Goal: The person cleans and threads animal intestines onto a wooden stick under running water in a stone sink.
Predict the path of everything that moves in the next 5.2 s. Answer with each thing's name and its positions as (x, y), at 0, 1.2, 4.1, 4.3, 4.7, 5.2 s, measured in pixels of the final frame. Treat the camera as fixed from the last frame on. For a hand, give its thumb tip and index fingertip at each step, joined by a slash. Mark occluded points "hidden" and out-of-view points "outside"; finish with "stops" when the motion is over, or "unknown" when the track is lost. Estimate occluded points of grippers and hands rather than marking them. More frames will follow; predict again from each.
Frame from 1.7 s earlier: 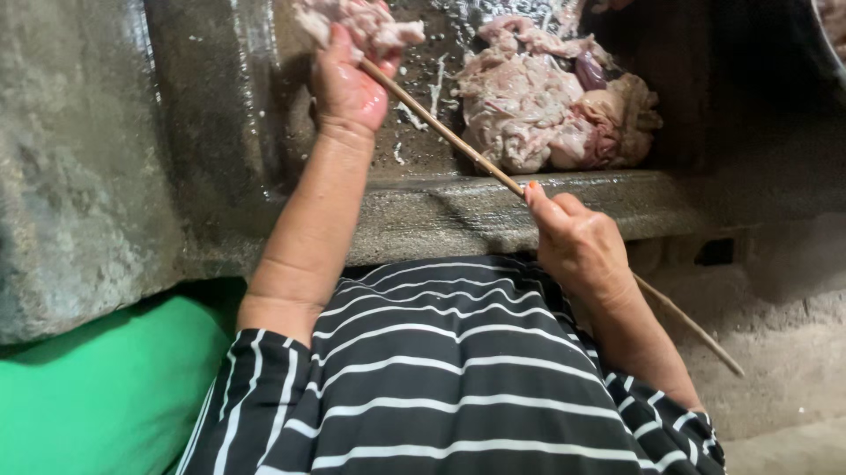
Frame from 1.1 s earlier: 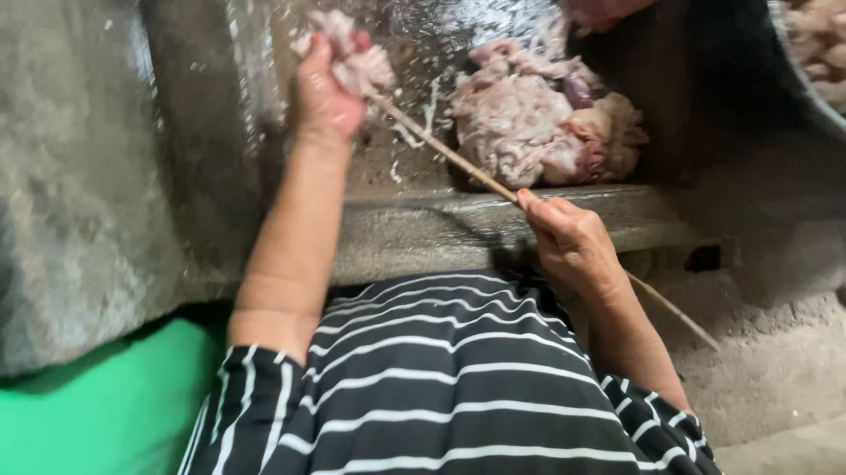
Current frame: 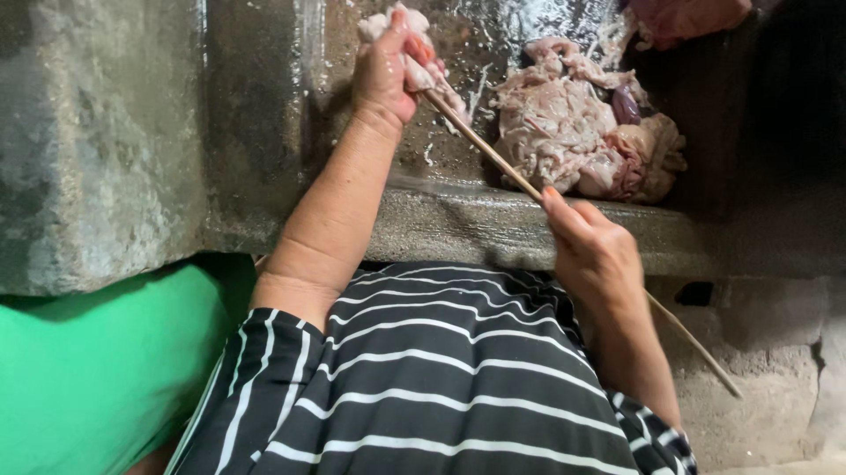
long wooden stick: (539, 198) (584, 227) (614, 171) (629, 160) (628, 160) (624, 167)
pale pink intestine piece: (416, 50) (406, 42) hidden outside outside (424, 48)
left hand: (402, 10)/(413, 35) (390, 5)/(406, 12) unknown
right hand: (551, 218)/(543, 194) (597, 238)/(591, 222) (616, 216)/(615, 196) (627, 210)/(627, 191) (627, 207)/(624, 187) (624, 220)/(621, 200)

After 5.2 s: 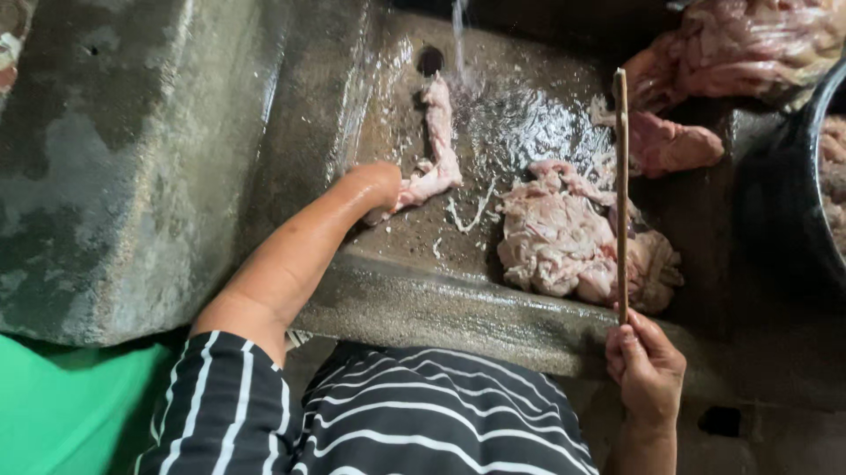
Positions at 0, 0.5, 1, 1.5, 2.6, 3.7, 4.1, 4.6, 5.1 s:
long wooden stick: (623, 277) (630, 288) (631, 287) (629, 283) (574, 344) (564, 341) (526, 304) (532, 312) (516, 287)
pale pink intestine piece: (440, 156) (442, 158) (442, 155) (442, 152) (417, 166) (406, 173) (398, 169) (396, 150) (405, 144)
left hand: (395, 207)/(393, 188) (411, 201)/(407, 191) (414, 228)/(401, 207) (435, 210)/(425, 207) (411, 136)/(429, 151) (429, 149)/(447, 165) (424, 137)/(428, 152) (397, 120)/(405, 119) (419, 134)/(423, 141)
right hand: (625, 329)/(622, 309) (625, 338)/(624, 319) (628, 342)/(625, 321) (627, 338)/(626, 319) (595, 384)/(595, 359) (578, 371)/(574, 341) (539, 333)/(531, 300) (542, 332)/(537, 308) (526, 306)/(519, 289)

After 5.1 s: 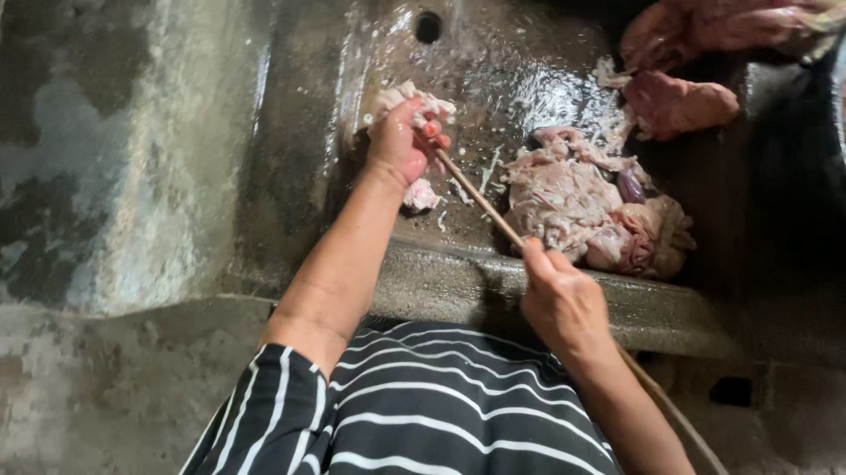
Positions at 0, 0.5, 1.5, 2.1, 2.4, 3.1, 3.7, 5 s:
long wooden stick: (526, 249) (530, 258) (534, 236) (545, 248) (555, 253) (560, 258) (538, 248) (572, 273)
pale pink intestine piece: (411, 108) (402, 106) (457, 103) (452, 88) (476, 119) (445, 95) (454, 128) (445, 102)
left hand: (424, 97)/(429, 105) (391, 94)/(390, 84) (458, 90)/(469, 94) (451, 63)/(457, 62) (442, 76)/(463, 89) (421, 69)/(430, 60) (475, 121)/(473, 122) (430, 84)/(442, 82)
right hand: (537, 268)/(530, 251) (537, 274)/(532, 254) (540, 258)/(539, 237) (554, 265)/(550, 245) (562, 271)/(564, 251) (565, 270)/(564, 251) (547, 267)/(540, 243) (576, 287)/(577, 268)

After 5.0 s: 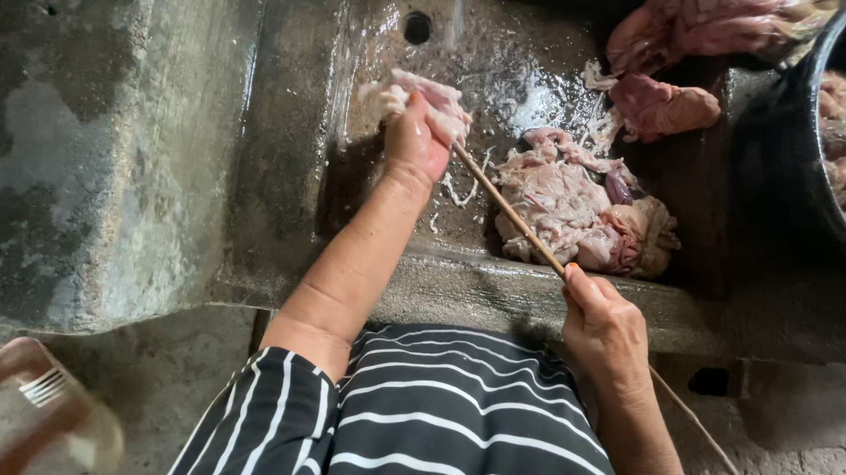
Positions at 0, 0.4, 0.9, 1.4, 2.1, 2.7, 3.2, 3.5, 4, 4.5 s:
long wooden stick: (562, 273) (552, 260) (547, 257) (571, 286) (541, 244) (561, 275) (540, 254) (543, 268) (536, 261) (560, 289)
pale pink intestine piece: (432, 106) (460, 125) (437, 124) (425, 112) (442, 85) (426, 110) (438, 117) (432, 130) (416, 114) (407, 116)
left hand: (417, 87)/(429, 86) (459, 125)/(452, 121) (471, 115)/(453, 102) (423, 88)/(425, 106) (416, 37)/(441, 79) (411, 78)/(422, 92) (417, 73)/(437, 106) (419, 86)/(435, 93) (417, 81)/(427, 90) (390, 83)/(405, 90)
right hand: (566, 287)/(566, 269) (555, 272)/(552, 254) (552, 272)/(551, 252) (580, 302)/(580, 282) (555, 276)/(555, 252) (566, 292)/(567, 270) (540, 267)/(537, 246) (545, 278)/(543, 262) (539, 275)/(538, 256) (567, 304)/(565, 282)

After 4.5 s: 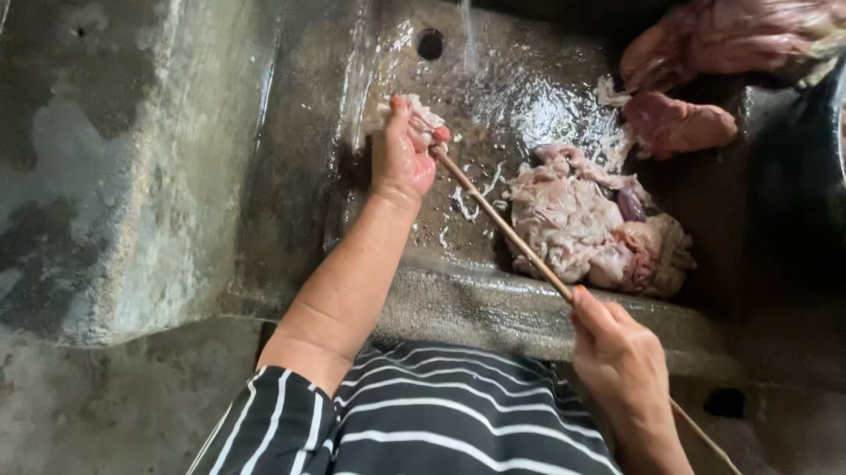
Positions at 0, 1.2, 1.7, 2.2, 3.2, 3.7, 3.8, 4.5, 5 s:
long wooden stick: (568, 296) (555, 266) (531, 237) (536, 258) (585, 297) (603, 291) (602, 290) (593, 291) (572, 262)
pale pink intestine piece: (416, 119) (413, 119) (423, 105) (402, 106) (411, 126) (418, 123) (417, 121) (431, 135) (433, 94)
left hand: (400, 86)/(415, 93) (385, 65)/(409, 92) (429, 88)/(429, 94) (385, 89)/(391, 76) (398, 88)/(397, 104) (395, 85)/(404, 95) (397, 87)/(406, 96) (419, 97)/(422, 127) (382, 65)/(413, 101)
right hand: (576, 310)/(573, 288) (559, 278)/(558, 256) (541, 254)/(536, 231) (540, 275)/(537, 254) (599, 321)/(598, 292) (613, 310)/(617, 286) (615, 310)/(617, 286) (600, 304)/(598, 283) (576, 277)/(576, 254)

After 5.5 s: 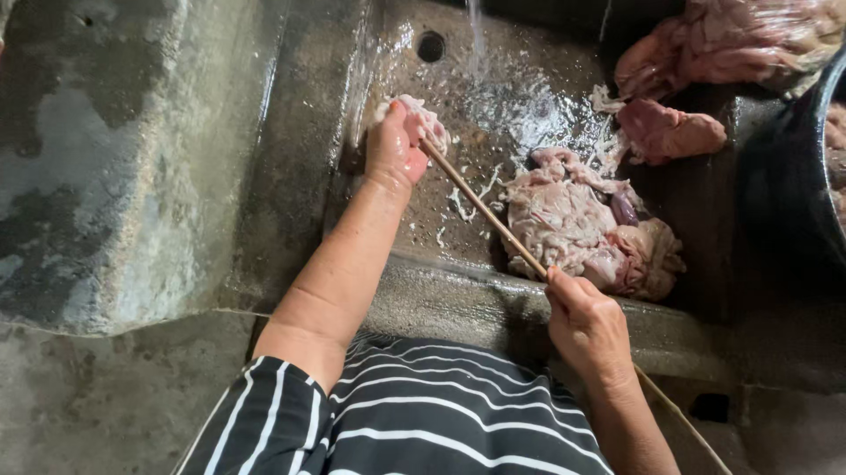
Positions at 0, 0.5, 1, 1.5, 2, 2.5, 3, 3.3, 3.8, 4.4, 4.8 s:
long wooden stick: (545, 274) (539, 262) (543, 265) (591, 292) (575, 285) (540, 256) (550, 271) (559, 269) (535, 254) (526, 258) (519, 253)
pale pink intestine piece: (418, 120) (430, 125) (424, 131) (418, 127) (424, 125) (423, 116) (415, 122) (407, 124) (419, 120) (409, 120) (416, 103)
left hand: (401, 103)/(413, 106) (432, 110)/(427, 131) (437, 126)/(438, 127) (399, 101)/(408, 105) (414, 105)/(420, 114) (405, 84)/(412, 103) (396, 97)/(412, 100) (409, 107)/(411, 110) (408, 97)/(423, 108) (391, 107)/(396, 105) (372, 87)/(412, 109)
right hand: (550, 292)/(549, 273) (542, 276)/(537, 255) (547, 280)/(547, 260) (606, 318)/(605, 294) (579, 298)/(581, 279) (544, 272)/(544, 254) (557, 283)/(555, 264) (562, 282)/(561, 262) (543, 269)/(537, 253) (529, 268)/(527, 256) (524, 268)/(520, 253)

